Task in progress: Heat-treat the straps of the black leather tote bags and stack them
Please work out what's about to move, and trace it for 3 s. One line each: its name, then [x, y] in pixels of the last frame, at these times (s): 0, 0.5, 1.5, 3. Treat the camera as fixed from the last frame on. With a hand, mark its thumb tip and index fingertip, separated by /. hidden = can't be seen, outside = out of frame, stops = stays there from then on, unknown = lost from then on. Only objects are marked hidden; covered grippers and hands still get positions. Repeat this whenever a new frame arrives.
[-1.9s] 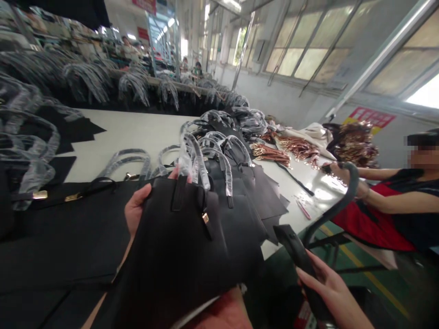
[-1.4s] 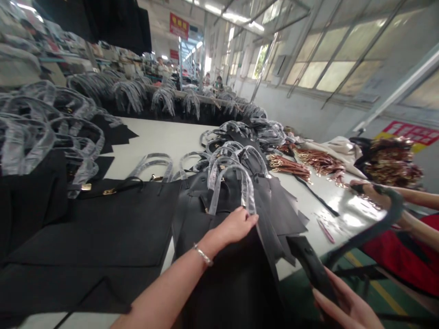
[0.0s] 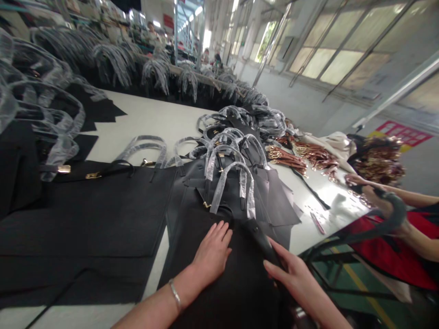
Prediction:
black handheld tool with hose: [266, 248] [248, 243] [211, 236] [254, 241]
black leather tote with wrapped handles: [221, 272] [221, 272] [221, 272] [229, 252]
left hand: [229, 247]/[234, 232] [229, 255]/[226, 257] [232, 283]/[223, 281] [247, 208]/[243, 219]
right hand: [266, 261]/[261, 238] [255, 262]/[244, 237] [223, 254]/[208, 230] [256, 258]/[255, 236]

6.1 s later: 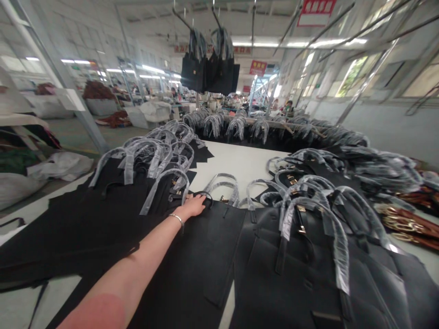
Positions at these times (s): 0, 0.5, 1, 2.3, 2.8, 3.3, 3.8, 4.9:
black handheld tool with hose: hidden hidden [249, 271] hidden hidden outside [342, 311] [304, 320]
black leather tote with wrapped handles: [302, 292] [302, 292] [302, 292] [302, 292] [302, 292] [302, 292] [302, 321] outside
black leather tote with wrapped handles: [141, 251] [141, 251] [141, 251] [145, 273] [158, 272] [195, 249] [228, 249] [228, 249]
left hand: [205, 208]/[205, 200] [213, 208]/[211, 203] [222, 214]/[215, 211] [203, 235]/[194, 238] [191, 246]/[179, 251] [242, 218]/[240, 213] [269, 266]/[272, 247] outside

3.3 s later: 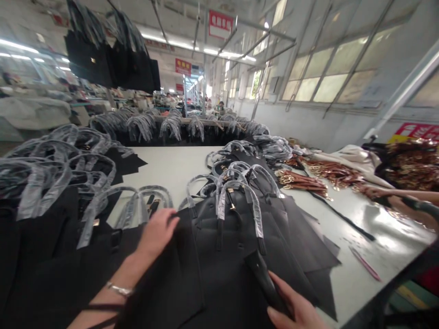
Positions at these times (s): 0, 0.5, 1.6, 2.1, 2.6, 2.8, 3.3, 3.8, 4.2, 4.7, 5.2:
black handheld tool with hose: [266, 281] [253, 253] [229, 276] [228, 279] [309, 274] [339, 304] [312, 284] [298, 272] [326, 279] [322, 271] [299, 266]
black leather tote with wrapped handles: [241, 279] [235, 277] [258, 291] stops
black leather tote with wrapped handles: [106, 281] [157, 257] stops
left hand: [176, 220]/[176, 215] [213, 250]/[213, 232] [235, 316]/[238, 304] unknown
right hand: [270, 301]/[263, 270] [248, 259]/[245, 238] [227, 290]/[216, 273] [226, 307]/[219, 280] [308, 286]/[297, 261] [340, 308]/[329, 287] [310, 287]/[297, 270] [302, 285]/[290, 270] [319, 272]/[313, 269] [315, 268]/[308, 260] [295, 283]/[295, 264]

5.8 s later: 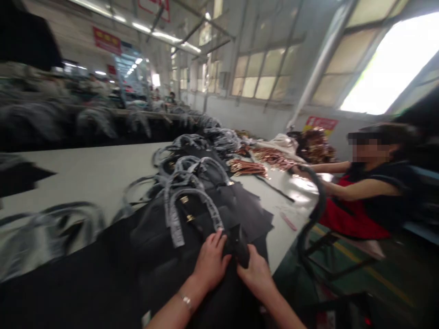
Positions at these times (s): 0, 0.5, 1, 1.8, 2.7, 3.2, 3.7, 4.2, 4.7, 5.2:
black handheld tool with hose: [239, 249] [237, 248] [238, 248] [213, 299] [216, 297] [244, 257] [290, 303] [275, 286] [270, 276] [273, 257]
black leather tote with wrapped handles: [206, 283] [200, 287] [206, 323] outside outside outside [196, 297] [189, 296] stops
left hand: [224, 259]/[225, 241] [183, 223]/[192, 223] [183, 244]/[181, 252] [186, 280]/[191, 288] [193, 300]/[189, 283] [183, 281]/[180, 263] [170, 254]/[168, 241] [238, 272]/[243, 255] [238, 285]/[242, 270] [242, 282]/[241, 272]
right hand: [241, 267]/[240, 253] [238, 266]/[241, 251] [235, 260]/[243, 249] outside/[204, 288] outside/[213, 284] [234, 272]/[237, 245] [287, 317]/[281, 288] [271, 295]/[267, 276] [264, 283]/[265, 281] [266, 262]/[267, 260]

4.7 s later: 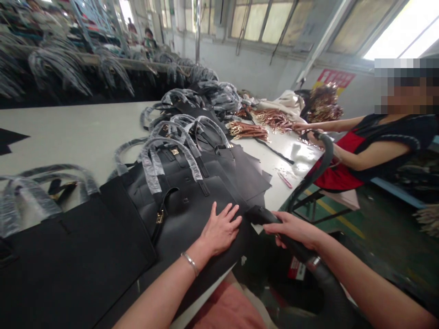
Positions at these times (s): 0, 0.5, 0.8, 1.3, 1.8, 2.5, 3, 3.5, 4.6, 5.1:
black handheld tool with hose: [269, 223] [273, 208] [268, 216] [275, 243] [238, 212] [234, 197] [283, 187] [289, 190] [235, 194] [219, 211]
black leather tote with wrapped handles: [195, 239] [195, 239] [195, 239] [195, 239] [195, 239] [206, 240] [210, 217] [219, 225] [221, 236] [221, 236]
left hand: [239, 230]/[243, 219] [242, 227]/[242, 221] [243, 228]/[242, 220] [244, 226]/[241, 215] [256, 262]/[252, 238] [220, 211]/[215, 192] [230, 190]/[217, 185] [178, 199]/[181, 209] [220, 240]/[220, 223] [220, 244]/[224, 233]
right hand: [263, 228]/[264, 227] [266, 213]/[267, 212] [261, 219]/[261, 217] [272, 256]/[267, 238] [235, 221]/[230, 206] [231, 203]/[228, 195] [277, 195]/[279, 185] [284, 199]/[287, 186] [228, 199]/[230, 192] [212, 221]/[207, 210]

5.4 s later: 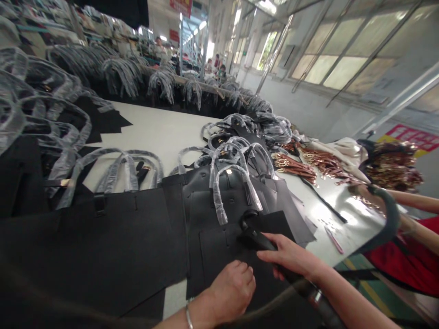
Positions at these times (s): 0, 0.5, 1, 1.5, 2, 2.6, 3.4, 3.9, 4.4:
black handheld tool with hose: [262, 244] [252, 259] [261, 225] [274, 251] [275, 250] [279, 237] [261, 257] [245, 276] [279, 226]
black leather tote with wrapped handles: [250, 272] [250, 272] [250, 272] [244, 265] [245, 266] [240, 270] [252, 277] [252, 276] [243, 263]
right hand: [256, 252]/[249, 240] [258, 278]/[247, 249] [253, 236]/[256, 214] [270, 263]/[274, 245] [272, 264]/[276, 245] [275, 252]/[275, 228] [263, 286]/[262, 248] [250, 307]/[241, 261] [274, 226]/[274, 227]

